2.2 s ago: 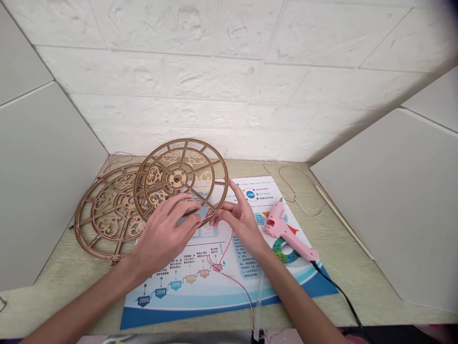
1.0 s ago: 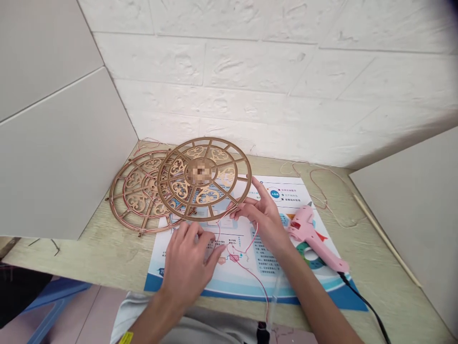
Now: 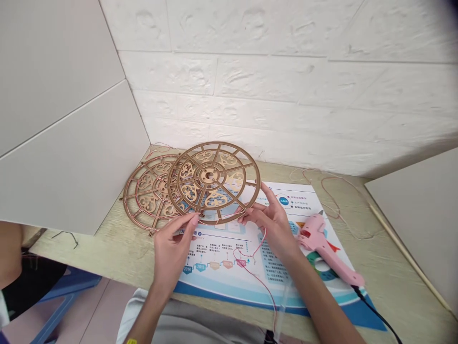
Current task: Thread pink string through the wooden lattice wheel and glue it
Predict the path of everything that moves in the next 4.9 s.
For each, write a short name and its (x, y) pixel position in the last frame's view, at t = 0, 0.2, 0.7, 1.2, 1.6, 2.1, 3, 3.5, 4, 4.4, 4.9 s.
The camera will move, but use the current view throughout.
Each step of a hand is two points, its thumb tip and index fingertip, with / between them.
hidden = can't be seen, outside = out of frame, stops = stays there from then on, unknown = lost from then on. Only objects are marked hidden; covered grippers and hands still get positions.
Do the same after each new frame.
left hand: (197, 219)/(198, 214) (201, 222)/(190, 213) (197, 216)/(197, 217) (182, 217)/(183, 214) (210, 217)/(210, 215) (242, 211)/(241, 201) (242, 214)/(242, 203) (240, 207)/(242, 201) (239, 208)/(242, 201) (240, 209)/(243, 201) (243, 212)/(244, 207)

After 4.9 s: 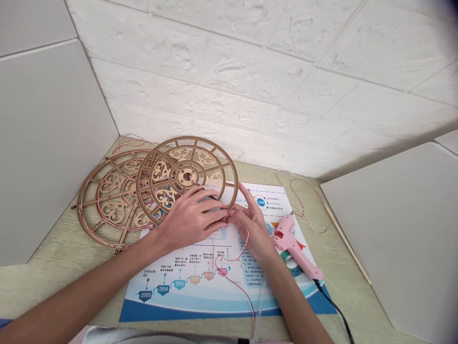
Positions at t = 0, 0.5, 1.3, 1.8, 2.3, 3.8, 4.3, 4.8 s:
pink string: (245, 244) (246, 244) (245, 244) (240, 241) (244, 237) hidden hidden (333, 79)
left hand: (227, 220)/(227, 214) (223, 226)/(225, 215) (220, 227)/(218, 220) (220, 216)/(214, 222) (232, 203)/(230, 208) unknown
right hand: (227, 210)/(236, 182) (230, 211)/(236, 183) (233, 210)/(236, 183) (229, 213)/(231, 189) (245, 205)/(238, 208) unknown

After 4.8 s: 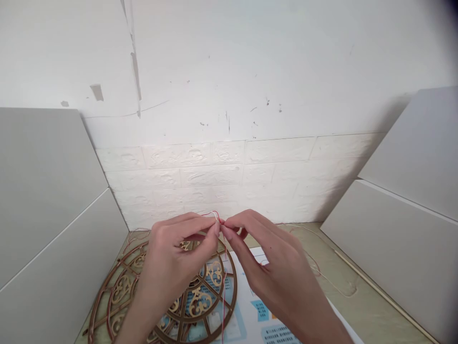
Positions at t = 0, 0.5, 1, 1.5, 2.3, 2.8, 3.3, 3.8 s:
pink string: (220, 229) (222, 224) (223, 225) (218, 224) (215, 222) (213, 222) (213, 226) (216, 227)
left hand: (219, 226)/(233, 228) (220, 228)/(228, 234) (218, 224)/(225, 227) (214, 222)/(222, 225) (205, 216)/(211, 221) (208, 209)/(213, 219) (206, 206)/(209, 221) (210, 207)/(206, 232)
right hand: (227, 227)/(222, 243) (231, 222)/(226, 233) (231, 221)/(222, 228) (224, 217)/(211, 221) (226, 213)/(223, 219) (211, 219)/(214, 223) (216, 211)/(217, 227) (222, 211)/(225, 231)

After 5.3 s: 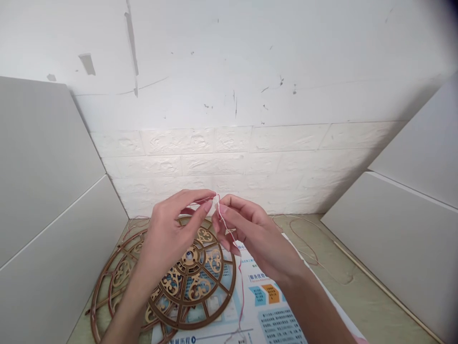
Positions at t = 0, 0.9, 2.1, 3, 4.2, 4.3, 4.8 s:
pink string: (223, 219) (213, 204) (212, 207) (240, 320) outside (187, 340) (184, 332)
left hand: (211, 203)/(219, 196) (189, 196)/(187, 188) (180, 186)/(176, 170) (208, 317)/(200, 340) outside/(175, 325) (167, 341)/(168, 315) (173, 337)/(171, 327)
right hand: (214, 203)/(219, 219) (216, 201)/(218, 209) (212, 203)/(216, 213) (251, 313)/(258, 321) outside (190, 331)/outside (185, 323)/(191, 340)

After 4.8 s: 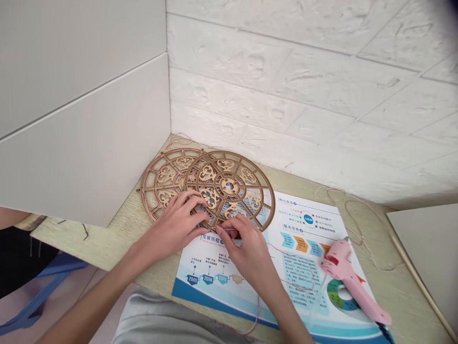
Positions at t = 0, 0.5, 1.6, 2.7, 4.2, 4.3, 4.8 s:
round wooden lattice wheel: (229, 186) (228, 185) (228, 186) (235, 189) stops
pink string: (217, 230) (218, 228) (268, 236) (255, 243) (251, 244) stops
left hand: (205, 229)/(206, 223) (208, 229)/(204, 222) (213, 233)/(220, 238) (217, 239)/(232, 241) stops
right hand: (219, 225)/(222, 237) (218, 226)/(221, 233) (321, 244)/(314, 240) (262, 243)/(259, 247) (252, 240)/(253, 248) stops

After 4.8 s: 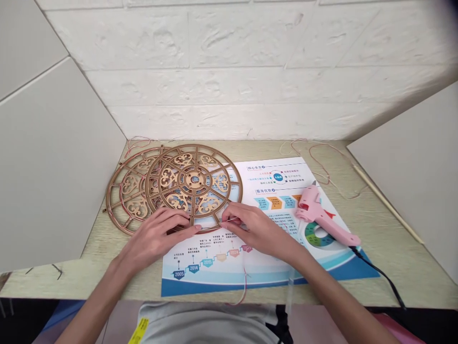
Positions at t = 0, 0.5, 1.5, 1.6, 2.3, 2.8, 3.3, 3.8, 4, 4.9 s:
round wooden lattice wheel: (195, 180) (195, 180) (195, 180) (195, 180) (200, 167) (201, 167) (199, 169) (198, 170) stops
pink string: (219, 226) (218, 226) (244, 263) (246, 264) (249, 243) (247, 243) (242, 247) (237, 253) (236, 255) (237, 216)
left hand: (185, 233)/(201, 229) (185, 234)/(200, 234) (211, 227)/(207, 226) (211, 225)/(207, 224) (217, 217)/(224, 219) (218, 218)/(224, 216) (218, 218)/(222, 214) stops
right hand: (222, 221)/(225, 227) (222, 219)/(225, 226) (216, 219)/(220, 225) (215, 217)/(218, 222) (218, 203)/(226, 205) (222, 203)/(227, 204) (231, 209)/(229, 221) (235, 214)/(226, 220) (234, 215)/(225, 218) (225, 211)/(229, 221)

